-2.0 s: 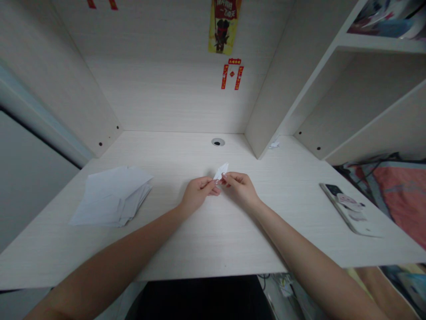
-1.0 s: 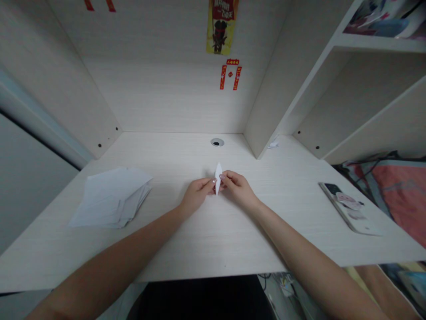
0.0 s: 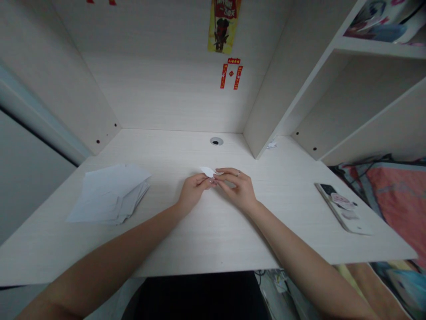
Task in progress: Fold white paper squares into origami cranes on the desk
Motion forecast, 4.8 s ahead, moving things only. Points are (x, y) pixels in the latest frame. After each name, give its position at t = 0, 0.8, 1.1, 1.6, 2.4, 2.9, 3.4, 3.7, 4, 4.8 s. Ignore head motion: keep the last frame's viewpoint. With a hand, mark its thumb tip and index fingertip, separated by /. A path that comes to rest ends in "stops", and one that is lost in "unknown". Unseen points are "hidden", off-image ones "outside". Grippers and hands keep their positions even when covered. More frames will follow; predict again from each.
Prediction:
left hand: (214, 179)/(216, 177) (214, 181)/(217, 181) (213, 180)/(216, 180) (213, 181)/(215, 182) (215, 180)/(216, 173) (214, 180)/(209, 178) (214, 180)/(209, 177) (214, 181)/(209, 179) (214, 181)/(208, 180) (211, 176)/(209, 171)

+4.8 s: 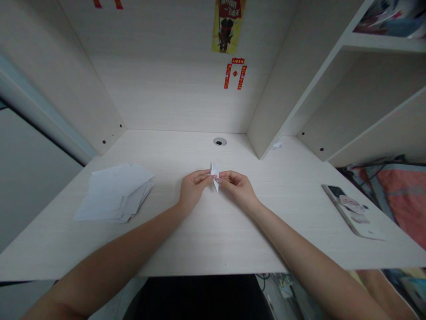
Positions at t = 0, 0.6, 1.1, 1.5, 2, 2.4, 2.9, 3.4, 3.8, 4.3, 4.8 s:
folded white paper crane: (215, 174) (214, 176) (212, 177) (212, 177) (211, 177) (209, 176) (210, 178) (216, 186) stops
left hand: (215, 177)/(212, 171) (217, 179)/(216, 177) (216, 177)/(211, 185) (215, 176)/(210, 186) (215, 176)/(210, 185) (213, 174)/(211, 182) (213, 176)/(213, 181) (221, 185)/(219, 189) (222, 186)/(220, 192) stops
right hand: (217, 181)/(217, 177) (216, 184)/(216, 185) (215, 185)/(215, 186) (215, 184)/(215, 186) (212, 189)/(215, 193) (213, 188)/(214, 194) (217, 182)/(216, 187) (220, 180)/(219, 182) stops

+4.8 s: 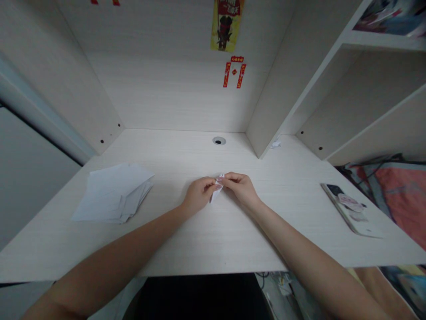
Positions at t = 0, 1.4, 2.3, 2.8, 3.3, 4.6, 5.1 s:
folded white paper crane: (217, 188) (222, 187) (220, 181) (221, 180) (223, 179) (214, 179) (214, 179)
left hand: (220, 186)/(216, 193) (226, 189)/(220, 197) (224, 188)/(222, 193) (223, 184)/(222, 196) (223, 189)/(226, 195) (213, 176)/(215, 180) (213, 175)/(216, 181)

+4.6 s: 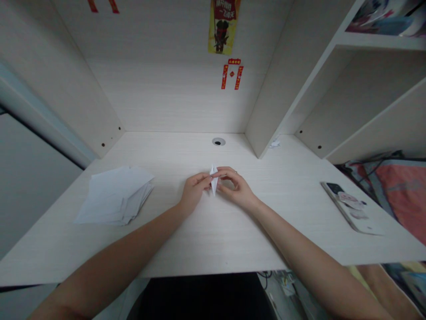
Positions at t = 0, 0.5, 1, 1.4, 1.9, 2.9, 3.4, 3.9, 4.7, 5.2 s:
left hand: (213, 177)/(215, 181) (213, 176)/(216, 181) (216, 179)/(216, 172) (217, 180)/(216, 179) (218, 180)/(214, 172) (215, 176)/(216, 180) (214, 177)/(215, 181) (210, 173)/(210, 173) (210, 174)/(213, 169) (213, 176)/(217, 172)
right hand: (217, 186)/(213, 176) (217, 185)/(215, 178) (220, 177)/(219, 177) (219, 178)/(219, 177) (219, 180)/(220, 176) (214, 184)/(216, 186) (214, 185)/(218, 189) (212, 190)/(212, 174) (219, 184)/(211, 174) (218, 184)/(213, 177)

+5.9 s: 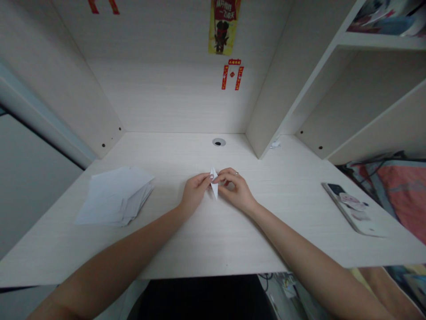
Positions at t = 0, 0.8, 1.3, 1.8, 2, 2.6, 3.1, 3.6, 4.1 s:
right hand: (218, 187)/(213, 183) (216, 182)/(217, 182) (217, 181)/(219, 176) (216, 182)/(219, 173) (216, 182)/(218, 178) (214, 185)/(217, 189) (214, 186)/(217, 189) (220, 177)/(218, 182) (220, 177)/(217, 183)

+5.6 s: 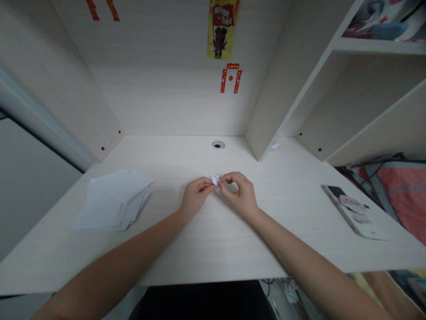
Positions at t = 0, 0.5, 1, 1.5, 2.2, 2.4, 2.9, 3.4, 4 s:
left hand: (218, 187)/(216, 187) (215, 184)/(215, 185) (214, 184)/(214, 184) (213, 186)/(214, 186) (215, 183)/(212, 178) (216, 184)/(212, 174) (217, 184)/(215, 186) (218, 186)/(217, 183) (216, 187)/(217, 184)

